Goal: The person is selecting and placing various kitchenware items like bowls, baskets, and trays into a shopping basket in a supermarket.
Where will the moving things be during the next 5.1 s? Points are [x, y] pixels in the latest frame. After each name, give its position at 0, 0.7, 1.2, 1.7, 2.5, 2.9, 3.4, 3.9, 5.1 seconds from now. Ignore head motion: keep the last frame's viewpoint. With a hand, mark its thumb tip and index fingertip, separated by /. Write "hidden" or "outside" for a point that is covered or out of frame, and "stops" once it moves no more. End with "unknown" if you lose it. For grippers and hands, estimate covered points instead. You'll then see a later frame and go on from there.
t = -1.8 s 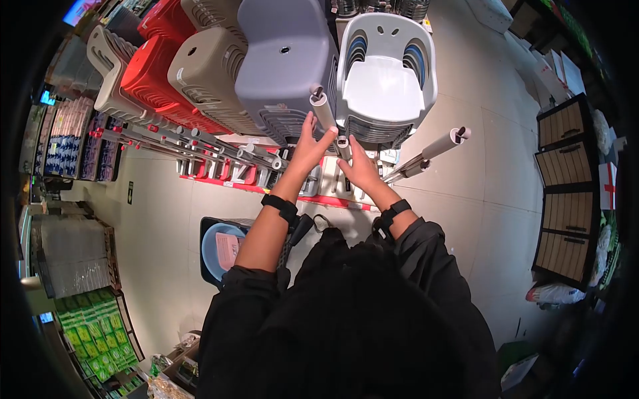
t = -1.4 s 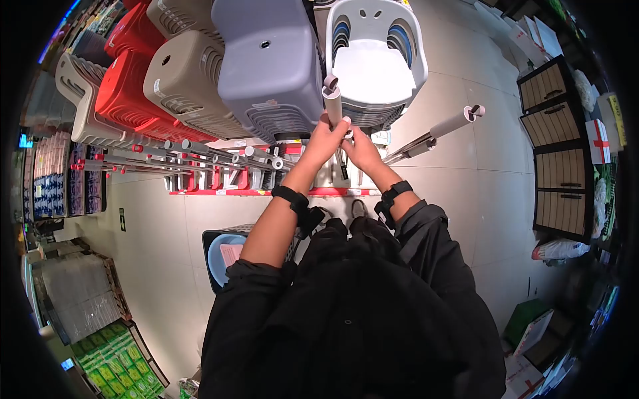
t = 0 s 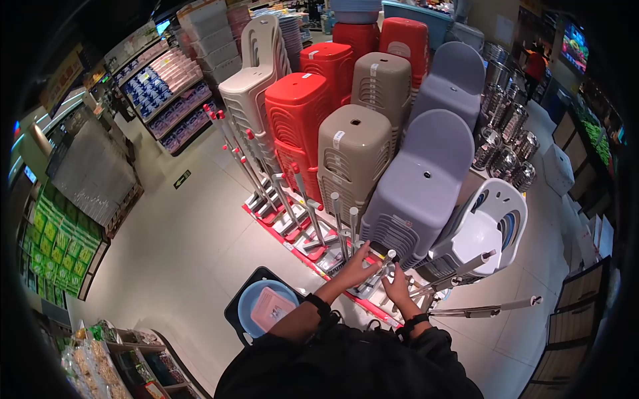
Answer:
black wheeled shopping basket: [264, 307] [276, 315] [278, 309] [271, 291] [250, 275] [242, 259] [236, 250] [224, 242] [213, 222]
light blue plastic basin: [269, 308] [269, 309] [264, 304] [253, 286] [232, 265] [220, 251] [213, 239] [204, 227] [194, 207]
pink rectangular plastic basket: [273, 310] [273, 311] [269, 305] [257, 288] [237, 267] [225, 253] [217, 241] [207, 228] [196, 208]
left hand: [379, 263]/[365, 239] [308, 355]/[297, 349] [297, 347]/[291, 342] [266, 337]/[261, 334] [235, 300]/[228, 290] [218, 275]/[209, 264] [203, 262]/[202, 260] [190, 239]/[186, 231] [176, 214]/[176, 211]
right hand: [382, 275]/[396, 260] [329, 346]/[312, 329] [303, 337]/[299, 331] [280, 318]/[279, 313] [251, 282]/[247, 276] [230, 266]/[228, 261] [212, 253]/[211, 248] [197, 230]/[185, 214] [184, 208]/[185, 203]

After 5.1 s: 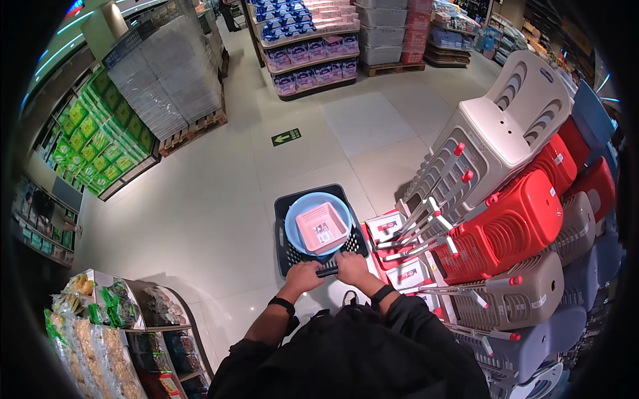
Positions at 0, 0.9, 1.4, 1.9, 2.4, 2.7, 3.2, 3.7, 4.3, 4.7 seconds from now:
black wheeled shopping basket: [319, 230] [308, 189] [313, 172] [326, 152] [335, 134] [342, 127] [360, 120] [377, 110] [390, 104] [401, 103]
light blue plastic basin: [318, 223] [309, 183] [313, 166] [329, 147] [336, 130] [345, 123] [364, 117] [381, 108] [394, 102] [405, 102]
pink rectangular plastic basket: [321, 226] [311, 187] [314, 170] [329, 150] [336, 133] [344, 126] [363, 120] [379, 110] [392, 104] [403, 104]
left hand: [322, 277]/[318, 265] [312, 232]/[310, 206] [305, 207]/[305, 188] [304, 184]/[310, 164] [313, 161]/[321, 148] [320, 149]/[328, 138] [330, 133]/[340, 126] [348, 118]/[354, 117] [365, 112]/[372, 112] [375, 106]/[381, 108]
right hand: [339, 272]/[340, 262] [325, 230]/[328, 222] [319, 212]/[325, 204] [319, 188]/[324, 182] [326, 165]/[332, 161] [331, 154]/[337, 151] [338, 140]/[345, 137] [355, 125]/[361, 124] [374, 119]/[381, 118] [384, 113]/[390, 113]

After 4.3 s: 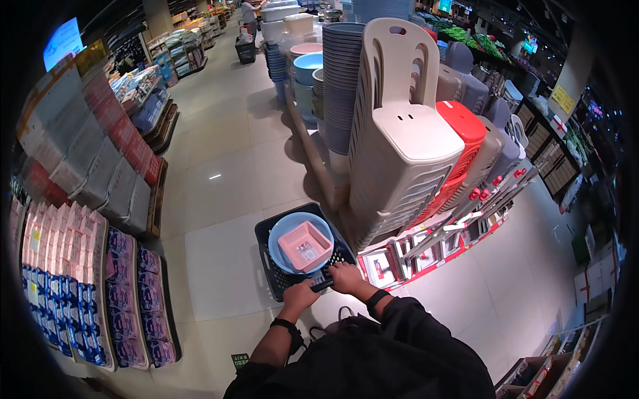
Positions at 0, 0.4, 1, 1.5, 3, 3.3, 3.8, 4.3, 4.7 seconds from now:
black wheeled shopping basket: [304, 250] [301, 233] [294, 209] [281, 189] [277, 166] [278, 168] [289, 165] [282, 157] [269, 142]
light blue plastic basin: [301, 242] [300, 225] [291, 202] [280, 182] [276, 160] [278, 160] [287, 157] [281, 150] [267, 137]
pink rectangular plastic basket: [305, 246] [303, 229] [295, 205] [282, 186] [278, 162] [279, 163] [288, 160] [282, 152] [269, 140]
left hand: [319, 291]/[312, 280] [307, 275]/[302, 264] [296, 247]/[292, 238] [289, 220]/[285, 212] [276, 189]/[272, 184] [277, 189]/[273, 184] [284, 179]/[276, 176] [280, 173]/[272, 172] [277, 162]/[269, 159]
right hand: [334, 280]/[332, 271] [322, 264]/[322, 256] [312, 238]/[312, 229] [305, 211]/[305, 204] [320, 192]/[328, 187] [352, 189]/[360, 188] [372, 190]/[375, 188] [325, 181]/[327, 178] [286, 167]/[286, 151]

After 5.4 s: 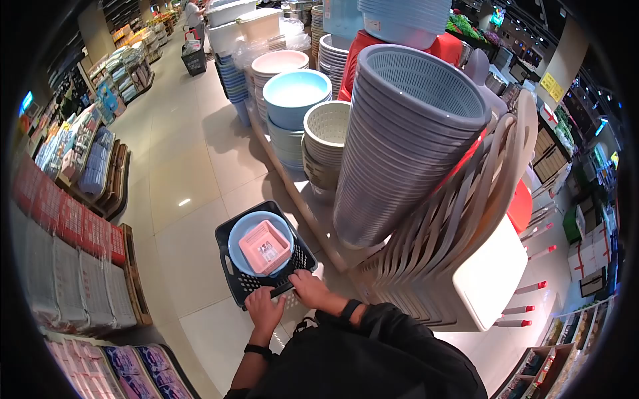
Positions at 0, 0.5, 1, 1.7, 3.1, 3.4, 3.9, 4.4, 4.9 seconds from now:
black wheeled shopping basket: [266, 252] [258, 237] [248, 226] [240, 208] [231, 177] [235, 174] [235, 174] [235, 174] [226, 167]
light blue plastic basin: [261, 243] [254, 228] [243, 218] [235, 200] [230, 167] [234, 166] [234, 166] [234, 166] [226, 162]
pink rectangular plastic basket: [265, 247] [258, 232] [247, 221] [238, 202] [231, 169] [235, 168] [235, 168] [235, 168] [226, 163]
left hand: [282, 295]/[272, 287] [271, 277]/[262, 270] [261, 266]/[253, 251] [247, 242]/[244, 231] [230, 192]/[230, 188] [251, 156]/[254, 155] [315, 121]/[306, 119] [275, 150]/[269, 142] [218, 182]/[220, 188]
right hand: [296, 289]/[291, 275] [287, 271]/[282, 260] [277, 255]/[274, 245] [265, 233]/[262, 221] [259, 187]/[271, 175] [312, 168]/[334, 166] [331, 144]/[353, 150] [300, 153]/[321, 147] [234, 180]/[242, 173]

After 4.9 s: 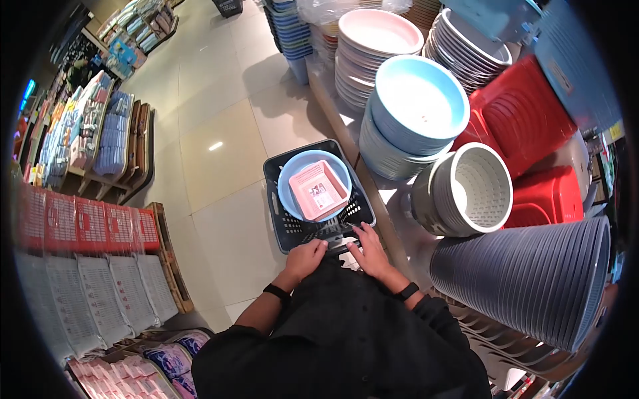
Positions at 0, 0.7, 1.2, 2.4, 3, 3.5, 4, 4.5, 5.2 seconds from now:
black wheeled shopping basket: [318, 196] [306, 159] [297, 157] stops
light blue plastic basin: [315, 185] [303, 153] [304, 158] [304, 160] [325, 128] [345, 126] [343, 135] [320, 124] [380, 58]
pink rectangular plastic basket: [318, 190] [307, 154] [306, 156] [258, 162] [254, 162] [289, 162] [301, 174] [285, 156] [285, 156]
left hand: [323, 241]/[321, 242] [313, 205]/[313, 209] [279, 165]/[280, 171] [249, 189]/[250, 190] [246, 181]/[245, 181] [286, 176]/[284, 175] [298, 195]/[299, 195] [252, 122]/[274, 121] [303, 45]/[315, 49]
right hand: [349, 243]/[355, 226] [340, 194]/[342, 191] [328, 160]/[337, 154] [324, 162]/[327, 165] [359, 127]/[362, 129] [381, 129]/[387, 125] [378, 131]/[387, 126] [368, 126]/[373, 124] [454, 72]/[473, 57]

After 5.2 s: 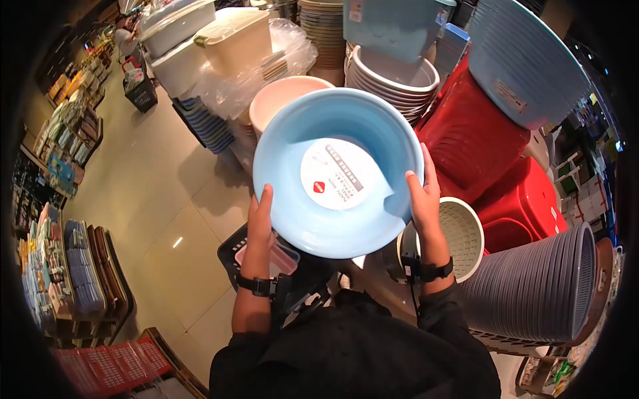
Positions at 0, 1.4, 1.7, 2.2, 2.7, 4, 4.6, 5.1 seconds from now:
black wheeled shopping basket: [270, 271] [270, 271] [270, 271] [266, 272] [252, 243] [204, 207] [193, 188] [183, 182]
light blue plastic basin: [338, 173] [364, 175] stops
pink rectangular plastic basket: [274, 259] [274, 259] [274, 259] [266, 262] [250, 244] [214, 219] [198, 209] [195, 207]
left hand: [266, 184]/[273, 177] [314, 175]/[308, 171] [294, 242]/[287, 237] [309, 324]/[301, 321] [281, 289]/[271, 288] [228, 226]/[221, 230] [203, 205]/[199, 209] [203, 184]/[202, 180]
right hand: [410, 171]/[420, 144] [408, 166]/[420, 150] [363, 209]/[361, 183] [324, 301]/[316, 296] [295, 269]/[293, 262] [238, 205]/[236, 202] [213, 184]/[210, 179] [210, 158]/[216, 151]

